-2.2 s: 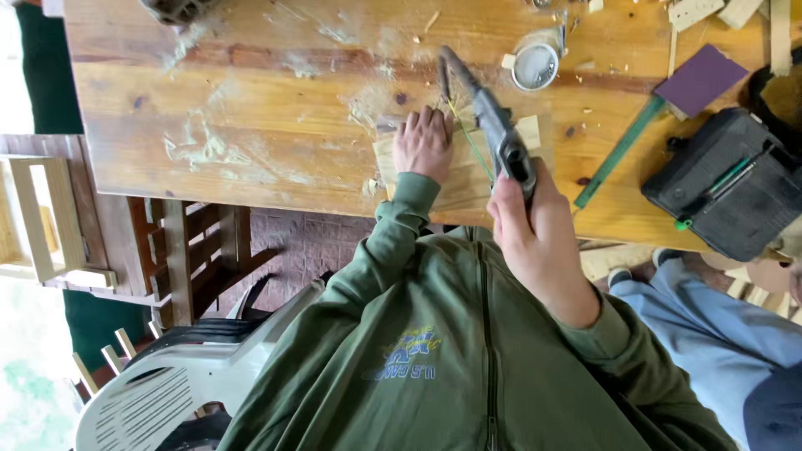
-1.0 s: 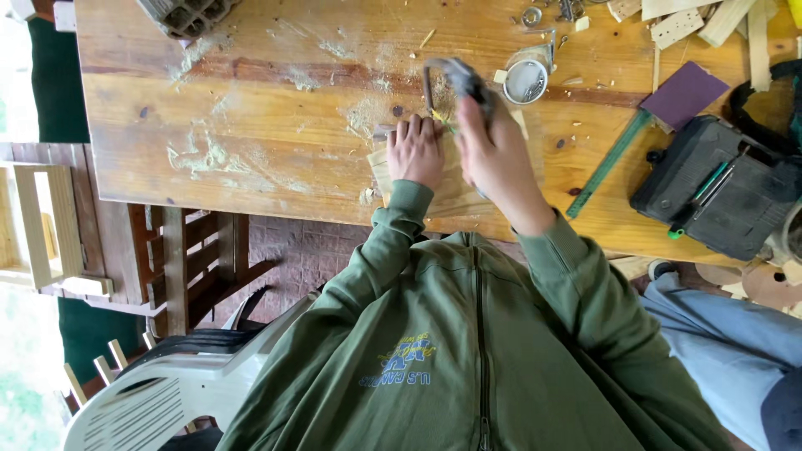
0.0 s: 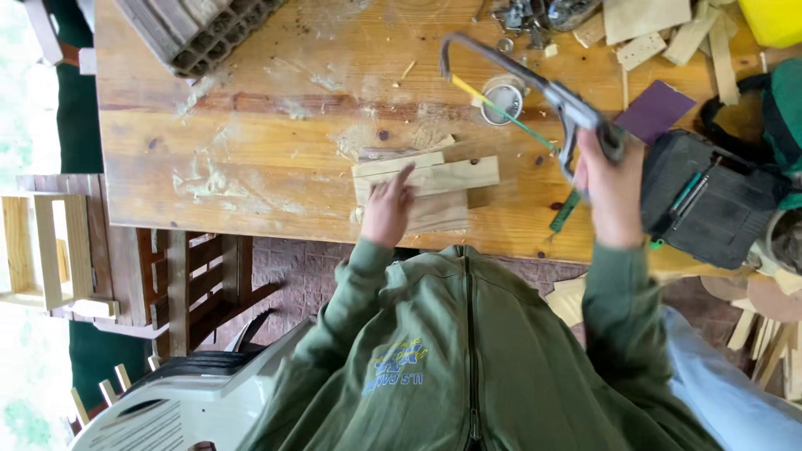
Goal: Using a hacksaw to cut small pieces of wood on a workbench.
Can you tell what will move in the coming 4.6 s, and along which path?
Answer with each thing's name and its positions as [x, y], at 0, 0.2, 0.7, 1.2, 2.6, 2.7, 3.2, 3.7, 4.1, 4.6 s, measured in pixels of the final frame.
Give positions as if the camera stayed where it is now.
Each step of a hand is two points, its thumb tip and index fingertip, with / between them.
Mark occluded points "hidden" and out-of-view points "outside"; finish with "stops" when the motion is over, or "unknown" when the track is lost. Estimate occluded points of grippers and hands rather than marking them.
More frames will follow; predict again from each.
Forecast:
hacksaw with green and yellow blade: [541, 100] [566, 136] [619, 164] [606, 161] [603, 162] [607, 162] [619, 154] [570, 124] [544, 136] [533, 140]
notched pine plank with knots: [427, 177] [431, 178] [436, 179] [433, 176] [413, 142] [416, 154] [436, 186] [434, 190] [431, 206] [429, 173]
left hand: [409, 193]/[413, 165] [415, 226]/[439, 206] [439, 188]/[438, 175] [431, 175]/[427, 151] [402, 176]/[382, 126] [403, 185]/[384, 138] [420, 218]/[412, 167] [409, 202]/[413, 195] [425, 233]/[415, 193] [434, 212]/[407, 163]
right hand: [581, 125]/[582, 170] [607, 191]/[607, 219] [627, 214]/[620, 237] [608, 211]/[602, 227] [613, 216]/[605, 233] [616, 214]/[608, 233] [623, 211]/[617, 239] [596, 198]/[590, 231] [568, 199]/[565, 236] [560, 211]/[561, 236]

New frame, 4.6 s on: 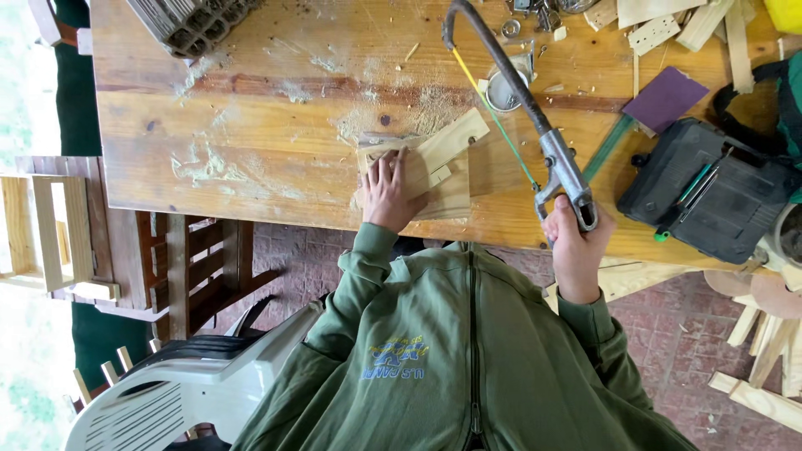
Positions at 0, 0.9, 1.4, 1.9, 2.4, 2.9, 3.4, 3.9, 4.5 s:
hacksaw with green and yellow blade: [533, 123] [480, 137] [447, 140] [425, 132] [435, 131] [430, 132] [429, 129] [430, 130] [404, 94]
notched pine plank with knots: [426, 158] [412, 150] [421, 154] [421, 151] stops
left hand: [431, 198]/[403, 147] [407, 175]/[394, 141] [412, 149]/[399, 139] [413, 146]/[401, 137] [410, 144]/[407, 120] [409, 144]/[409, 114] [409, 145]/[410, 114] [408, 145]/[409, 115] [412, 145]/[399, 137]
right hand: [558, 197]/[558, 224] [517, 220]/[523, 249] [473, 211]/[480, 239] [449, 201]/[454, 230] [451, 201]/[455, 235] [451, 204]/[455, 234] [449, 199]/[452, 228] [448, 198]/[451, 229] [438, 117]/[417, 137]

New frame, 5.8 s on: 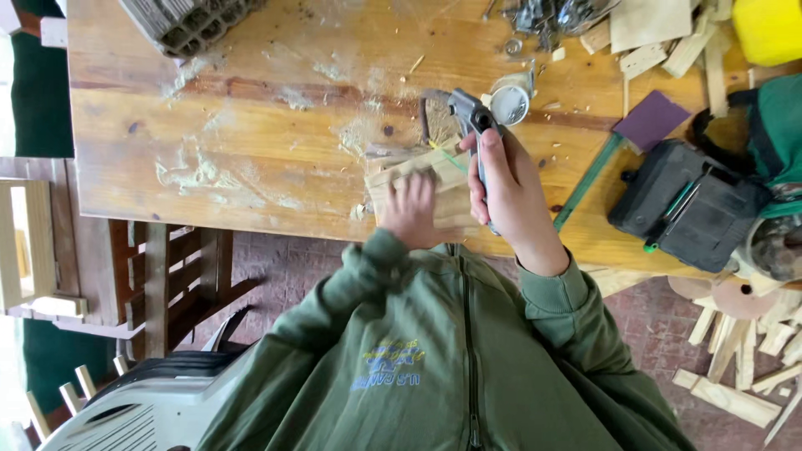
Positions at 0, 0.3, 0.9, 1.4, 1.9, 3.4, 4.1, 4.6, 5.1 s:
hacksaw with green and yellow blade: [464, 123] [471, 121] [471, 122] [470, 122] [477, 123] [467, 134] [478, 120] [463, 111] [473, 80]
left hand: [466, 220]/[431, 171] [448, 234]/[447, 192] [444, 152]/[434, 137] [437, 131]/[425, 145] stops
right hand: [493, 131]/[462, 146] [499, 130]/[463, 141] [498, 136]/[464, 148] [480, 160]/[466, 167] [491, 173]/[478, 178] [480, 207]/[477, 216] [476, 157]/[472, 176] [463, 138]/[466, 135] [470, 85]/[474, 102]

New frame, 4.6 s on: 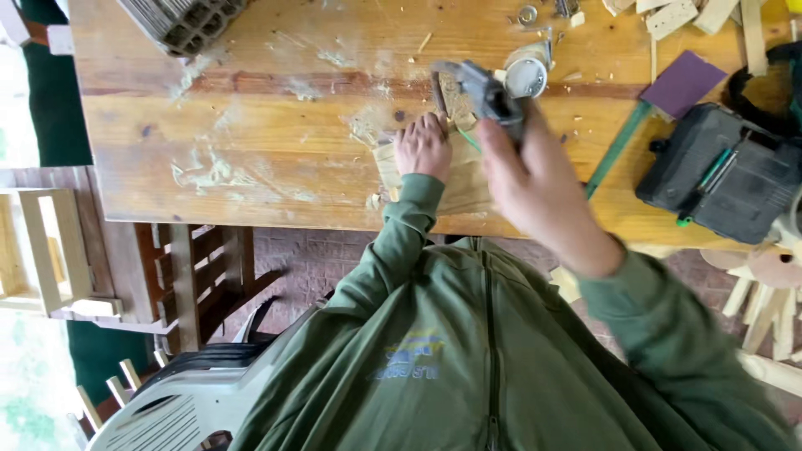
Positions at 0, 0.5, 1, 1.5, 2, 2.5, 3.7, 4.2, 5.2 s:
hacksaw with green and yellow blade: [476, 98] [485, 66] [478, 77] [485, 85] [491, 94] [486, 80] [509, 48] [707, 119] [597, 153]
notched pine plank with knots: [452, 148] [455, 151] [447, 155] [453, 150] [451, 157] [451, 149] [460, 149] [459, 155] [428, 144]
left hand: [445, 118]/[435, 129] [444, 120]/[437, 134] [437, 127]/[432, 136] [436, 120]/[433, 136] [436, 122]/[433, 137] [437, 114]/[435, 131] [444, 122]/[438, 136] [462, 182]/[440, 129] [438, 154]/[435, 149]
right hand: [478, 128]/[480, 123] [483, 72]/[488, 88] [458, 82]/[458, 95] [476, 93]/[473, 129] [486, 106]/[495, 124] [486, 96]/[492, 109] [525, 25]/[540, 53] [741, 183]/[719, 223] [559, 228]/[574, 229]

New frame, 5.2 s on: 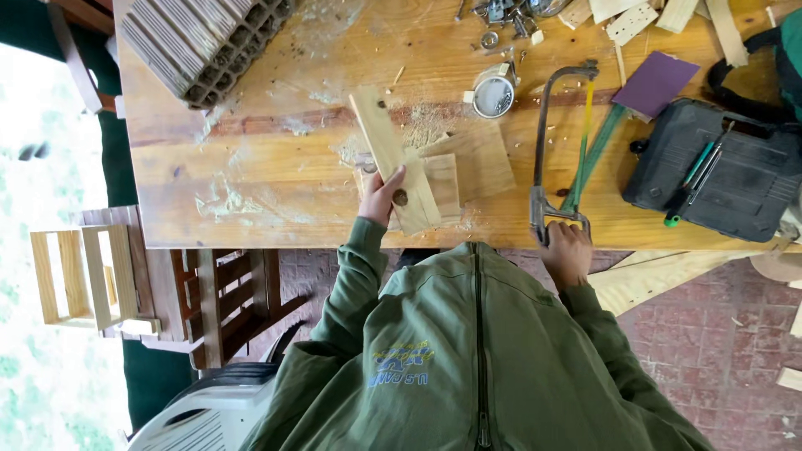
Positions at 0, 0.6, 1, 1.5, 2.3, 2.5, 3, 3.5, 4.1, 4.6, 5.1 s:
hacksaw with green and yellow blade: [561, 157] [553, 153] [531, 153] [531, 153] [549, 147] [549, 152] [558, 151] [554, 146] [532, 146] [543, 141] [554, 146]
notched pine plank with knots: [395, 160] [398, 163] [392, 166] [373, 156] [394, 158] [395, 160] [400, 162] [398, 162] [391, 153] [394, 149] [396, 149]
left hand: [402, 168]/[402, 165] [412, 173]/[385, 183] [403, 177]/[379, 186] [372, 156]/[436, 148] [424, 233]/[413, 186] [428, 237]/[415, 185] [432, 235]/[393, 182] [428, 236]/[403, 186] [429, 221]/[380, 175] [390, 145]/[376, 144] [391, 138]/[382, 148]
right hand: [535, 234]/[550, 234] [522, 245]/[531, 228] [492, 195]/[498, 190] [416, 191]/[422, 165] [517, 244]/[532, 227] [514, 242]/[525, 233] [528, 238]/[538, 228] [519, 210]/[532, 203] [417, 169]/[430, 132] [507, 194]/[530, 188] [520, 234]/[536, 228]

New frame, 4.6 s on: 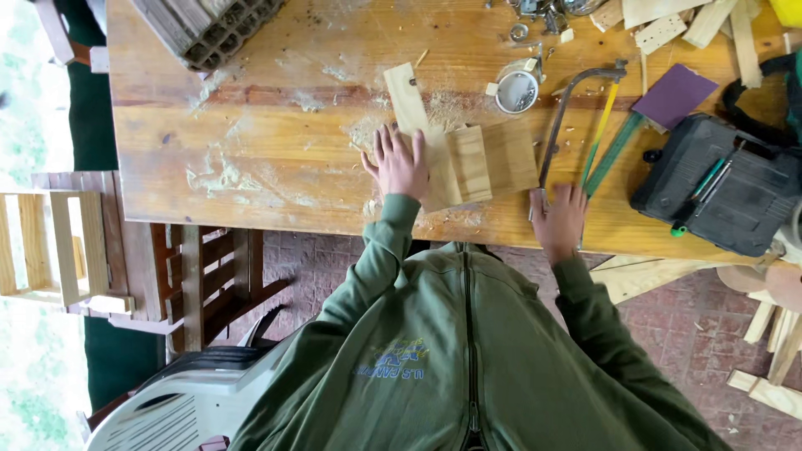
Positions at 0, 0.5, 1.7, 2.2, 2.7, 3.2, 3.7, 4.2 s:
hacksaw with green and yellow blade: [574, 144] [576, 149] [443, 106] [426, 110] [416, 111] [418, 100] stops
left hand: [421, 133]/[400, 131] [421, 126]/[407, 135] [410, 116]/[399, 131] [412, 116]/[400, 131] [415, 118]/[401, 131] [417, 117]/[402, 130] [409, 116]/[400, 129] [410, 114]/[405, 130]
right hand: [528, 193]/[552, 190] [531, 233]/[548, 228] [457, 160]/[456, 178] [430, 168]/[432, 181] [415, 168]/[424, 182] [424, 145]/[430, 159] [422, 152]/[429, 165] [445, 138]/[431, 158]

